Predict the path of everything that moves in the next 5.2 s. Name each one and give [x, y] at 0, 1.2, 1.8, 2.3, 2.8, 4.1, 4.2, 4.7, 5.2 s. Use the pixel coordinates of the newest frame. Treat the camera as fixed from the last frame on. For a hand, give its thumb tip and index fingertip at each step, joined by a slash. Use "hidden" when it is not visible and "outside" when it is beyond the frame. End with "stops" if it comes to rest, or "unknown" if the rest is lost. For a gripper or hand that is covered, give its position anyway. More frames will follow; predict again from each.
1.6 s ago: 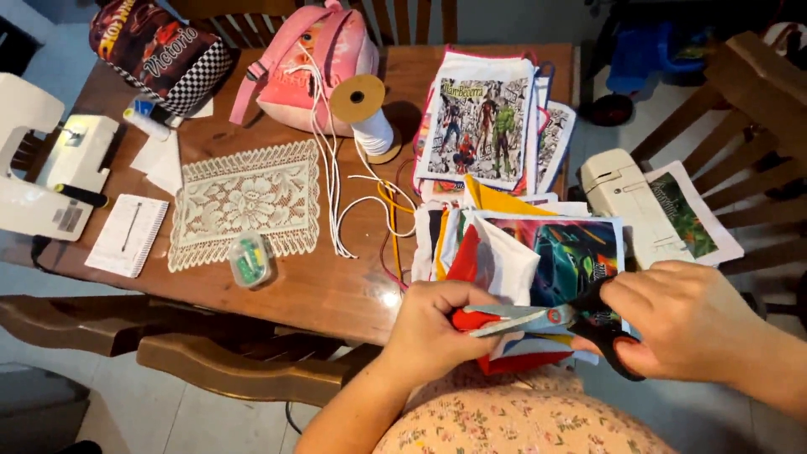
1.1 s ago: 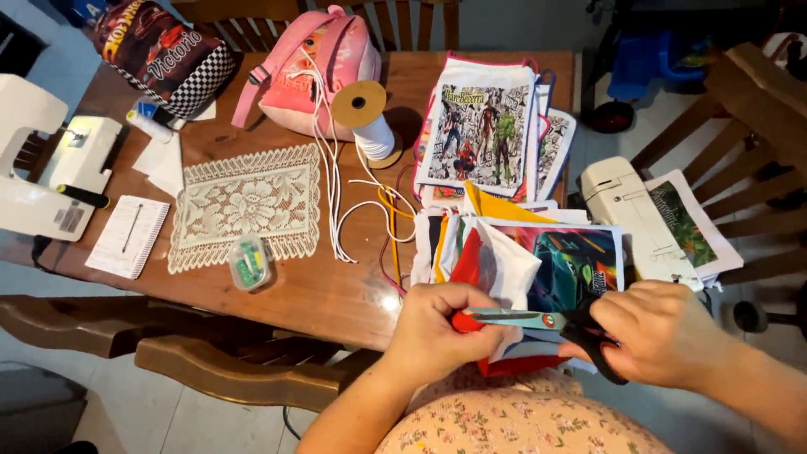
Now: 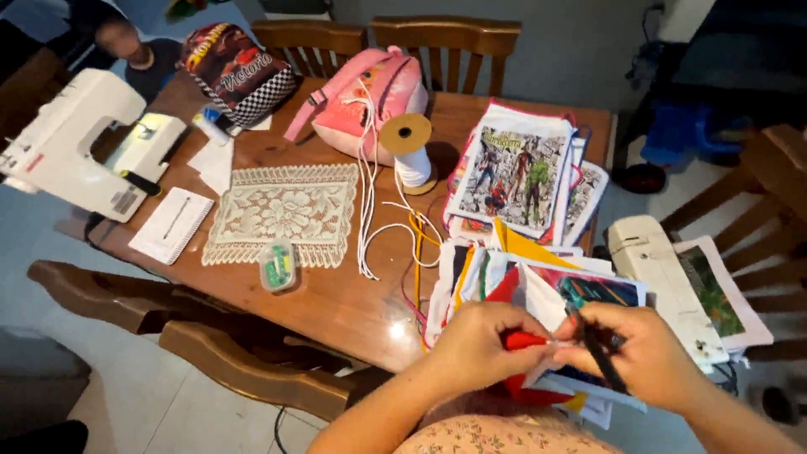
black-handled scissors: [583, 325] [573, 346] [563, 346] [603, 327] [691, 242] [660, 300] [632, 299] [599, 323] [599, 326]
red and white fabric bag: [526, 328] [530, 326] [530, 328] [533, 326] [566, 307] [553, 321] [550, 316] [540, 351] [532, 357]
left hand: [546, 351]/[544, 341] [529, 350]/[525, 338] [509, 347]/[516, 336] [543, 346]/[544, 339] [506, 320]/[499, 315] [542, 318]/[541, 318] [547, 320]/[546, 321] [545, 325]/[553, 316] [543, 327]/[547, 327]
right hand: [556, 357]/[562, 342] [605, 369]/[632, 335] [574, 383]/[633, 358] [564, 364]/[568, 326] [637, 270]/[649, 227] [608, 328]/[616, 311] [592, 332]/[601, 304] [569, 336]/[569, 318] [562, 337]/[569, 328]

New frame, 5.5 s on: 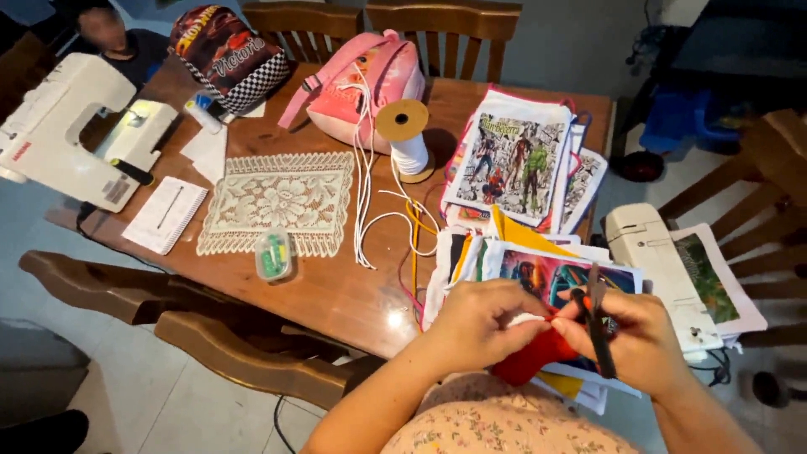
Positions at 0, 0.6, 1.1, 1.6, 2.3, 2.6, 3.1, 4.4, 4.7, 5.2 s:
black-handled scissors: [594, 315] [581, 319] [576, 318] [565, 317] [612, 320] [622, 309] [579, 314] [727, 278] [684, 258] [565, 254]
red and white fabric bag: [532, 349] [524, 314] [524, 310] [524, 310] [547, 323] [549, 329] [530, 306] [514, 296] [526, 222] [522, 276]
left hand: [544, 322]/[544, 318] [540, 327]/[533, 315] [520, 331]/[528, 316] [517, 319]/[521, 312] [540, 320]/[538, 305] [533, 317]/[537, 310] [537, 322]/[538, 309] [506, 269]/[537, 239] [510, 214]/[540, 193] [470, 302]/[476, 290]
right hand: [558, 328]/[566, 319] [637, 333]/[635, 303] [602, 331]/[645, 322] [562, 344]/[624, 333] [574, 331]/[595, 317] [580, 329]/[585, 306] [632, 333]/[649, 310] [668, 304]/[688, 295] [668, 304]/[673, 278] [573, 275]/[578, 257]

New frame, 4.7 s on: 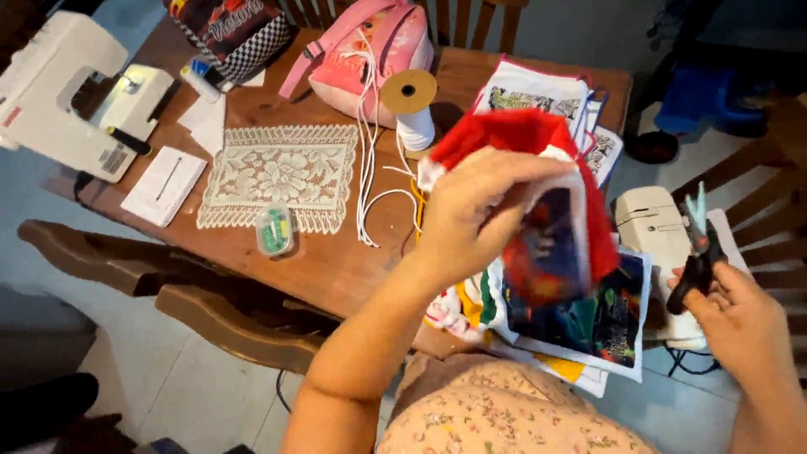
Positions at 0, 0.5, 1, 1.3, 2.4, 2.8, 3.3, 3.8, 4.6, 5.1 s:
black-handled scissors: [701, 247] [574, 239] [488, 193] [494, 174] [510, 188] stops
red and white fabric bag: [542, 208] [530, 262] [538, 264] stops
white cord from the spool: [403, 193] [403, 193] [403, 193] [403, 193] [403, 193] [403, 193] [403, 213] [415, 231] [456, 254] [454, 239]
small metal safety pin: hidden hidden hidden hidden [505, 271] [528, 295] hidden hidden [500, 314] [546, 288]
left hand: [524, 198]/[559, 177] [473, 286]/[479, 274] [400, 297]/[391, 282] [394, 299]/[397, 295] [446, 290]/[450, 282] [367, 228]/[357, 221] [353, 201]/[359, 207] [446, 280]/[451, 268] [495, 287]/[501, 270] [515, 279]/[517, 272]
right hand: [680, 294]/[687, 268] [581, 261]/[587, 242] [507, 213]/[514, 195] [511, 188]/[515, 175] [513, 279]/[501, 278] [539, 304]/[527, 294] [534, 316]/[528, 311] [538, 316]/[525, 302] [504, 324]/[500, 318] [545, 301]/[546, 293]

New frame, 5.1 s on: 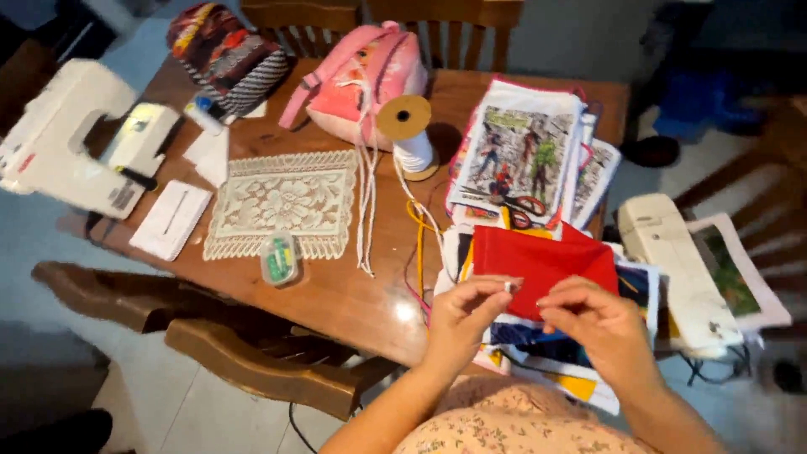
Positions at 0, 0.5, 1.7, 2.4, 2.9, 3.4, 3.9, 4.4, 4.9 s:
red and white fabric bag: [542, 271] [542, 271] [542, 271] [542, 271] [542, 271] [542, 271] [538, 276] [528, 311] [524, 282]
white cord from the spool: [449, 259] [493, 271] [501, 279] [499, 284] [491, 282] [547, 417] [522, 402] [534, 402] [538, 402]
small metal safety pin: [541, 304] [539, 313] [548, 321] [541, 333] [547, 335] hidden hidden hidden hidden
left hand: [509, 296]/[511, 289] [533, 307]/[533, 299] [546, 337]/[556, 332] [546, 352]/[541, 343] [547, 342]/[541, 317] [487, 334]/[486, 337] [510, 314]/[512, 312] [535, 322]/[536, 293] [549, 290]/[555, 279]
right hand: [541, 317]/[542, 309] [546, 325]/[551, 318] [544, 347]/[577, 327] [537, 365]/[568, 340] [535, 358]/[540, 318] outside [555, 342]/[544, 345] [577, 317]/[565, 332] [578, 302]/[571, 307]

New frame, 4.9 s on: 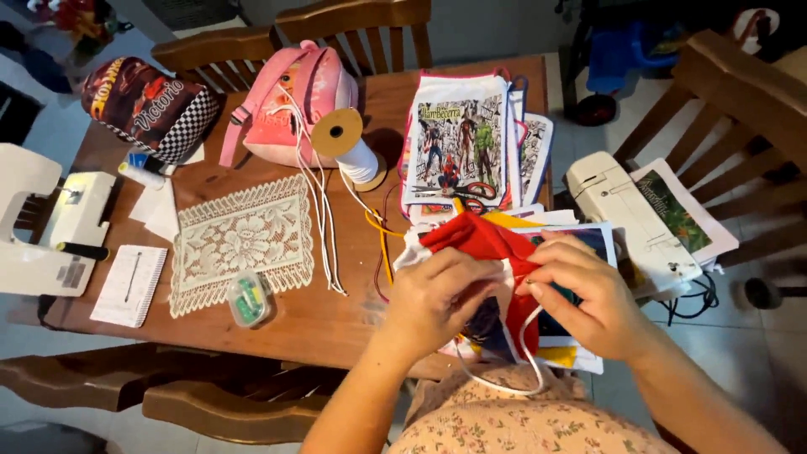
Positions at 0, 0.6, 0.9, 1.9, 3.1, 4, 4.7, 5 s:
red and white fabric bag: [489, 271] [464, 277] [478, 280] [472, 291] [483, 335] [478, 322] [471, 305] [477, 317]
white cord from the spool: [517, 391] [576, 314] [520, 344] [517, 348] [490, 335] hidden [504, 309] [520, 300]
small metal safety pin: hidden hidden [508, 276] [492, 290] hidden hidden hidden hidden
left hand: [498, 282]/[500, 271] [431, 259]/[441, 250] [477, 283]/[481, 278] [485, 300]/[485, 299] [502, 349]/[489, 326] [482, 349]/[477, 339] [482, 344]/[481, 343] [494, 376]/[474, 338]
right hand: [529, 287]/[526, 292] [653, 221]/[650, 209] [533, 281]/[526, 268] [501, 292]/[502, 290] [508, 348]/[510, 343] [503, 347]/[489, 341] [502, 351]/[486, 334] [495, 368]/[478, 353]

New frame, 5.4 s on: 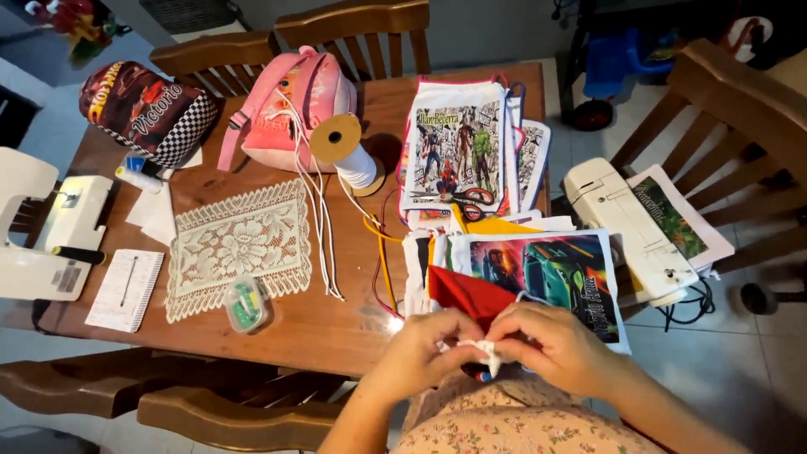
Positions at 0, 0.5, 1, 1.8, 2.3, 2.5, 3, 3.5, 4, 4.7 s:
red and white fabric bag: [477, 315] [472, 318] [480, 322] [486, 326] [484, 324] [492, 343] [480, 331] [481, 327] [483, 299] [483, 328]
white cord from the spool: [518, 298] [512, 296] [510, 293] [486, 286] [482, 293] [496, 295] [475, 303] [481, 301] hidden hidden
left hand: [485, 358]/[479, 338] [480, 339]/[473, 341] [480, 338]/[475, 341] [487, 369]/[462, 344] [481, 347]/[470, 349] [487, 364]/[476, 342] [487, 344]/[477, 348] [489, 341]/[478, 346] [474, 338]/[469, 339] [480, 348]/[480, 347]
right hand: [497, 344]/[486, 338] [506, 338]/[494, 324] [505, 343]/[490, 325] [494, 367]/[477, 348] [496, 343]/[489, 336] [495, 358]/[478, 337] [495, 348]/[489, 337] [500, 342]/[488, 328] [522, 332]/[503, 314] [500, 354]/[496, 340]

